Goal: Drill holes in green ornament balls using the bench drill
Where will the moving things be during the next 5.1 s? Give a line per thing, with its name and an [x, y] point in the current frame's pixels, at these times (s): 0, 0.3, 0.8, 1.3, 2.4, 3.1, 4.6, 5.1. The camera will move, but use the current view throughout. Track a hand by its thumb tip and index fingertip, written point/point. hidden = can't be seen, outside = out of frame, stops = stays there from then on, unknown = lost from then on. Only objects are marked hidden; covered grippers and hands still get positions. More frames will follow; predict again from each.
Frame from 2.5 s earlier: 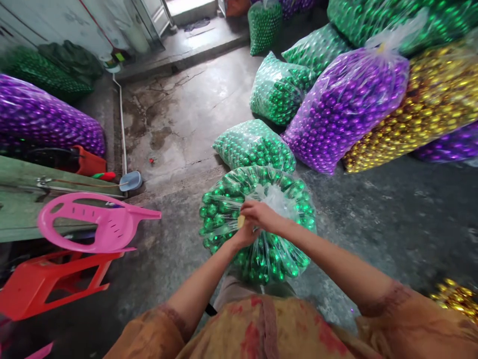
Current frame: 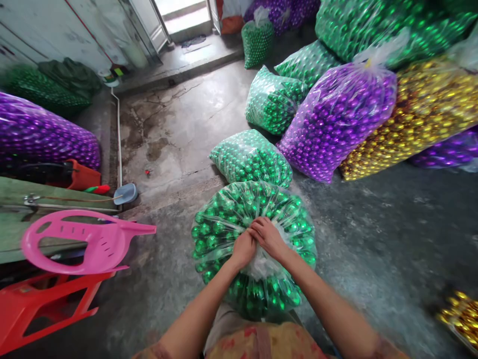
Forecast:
yellow tie strip: hidden [254, 233] [256, 236] [260, 241] [260, 240] [260, 240] [257, 241] [260, 245]
right hand: [250, 231]/[250, 231] [258, 238]/[259, 241] [259, 236]/[261, 242] [258, 232]/[251, 230] [260, 235]/[257, 238] [260, 231]/[258, 234] [259, 241]/[256, 244] [262, 248]/[260, 251]

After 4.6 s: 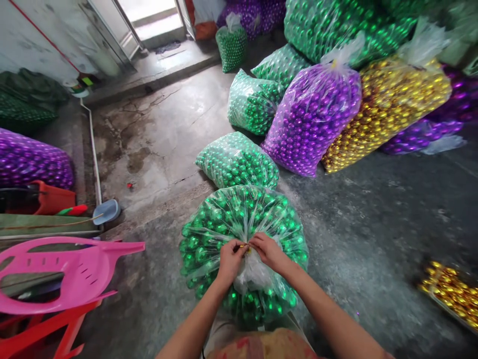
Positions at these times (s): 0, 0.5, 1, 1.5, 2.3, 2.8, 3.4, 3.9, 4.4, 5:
yellow tie strip: [246, 247] [249, 251] hidden hidden [243, 260] hidden hidden [243, 245] [243, 245] [248, 236]
left hand: [248, 245]/[247, 248] [248, 254]/[246, 254] [250, 258]/[251, 259] [246, 258]/[250, 258] [245, 258]/[246, 259] [242, 265]/[247, 255] [245, 268]/[250, 262] [226, 257]/[226, 239] [228, 246]/[228, 229] [225, 239]/[228, 222]
right hand: [251, 245]/[248, 248] [254, 252]/[253, 255] [250, 249]/[242, 247] [248, 250]/[243, 251] [251, 252]/[245, 259] [249, 252]/[248, 256] [246, 248]/[245, 249] [269, 245]/[265, 238] [236, 285]/[244, 247] [239, 249]/[236, 234]

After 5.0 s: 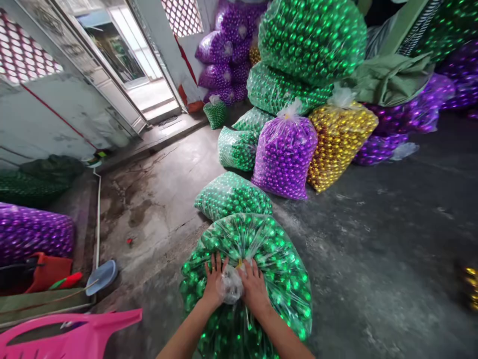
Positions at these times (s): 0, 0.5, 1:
large clear bag of green ornament balls: [246, 284] [237, 289] [236, 290]
left hand: [227, 279]/[228, 259] [199, 274]/[207, 264] unknown
right hand: [241, 287]/[236, 270] [241, 270]/[244, 261] [242, 271]/[246, 261]

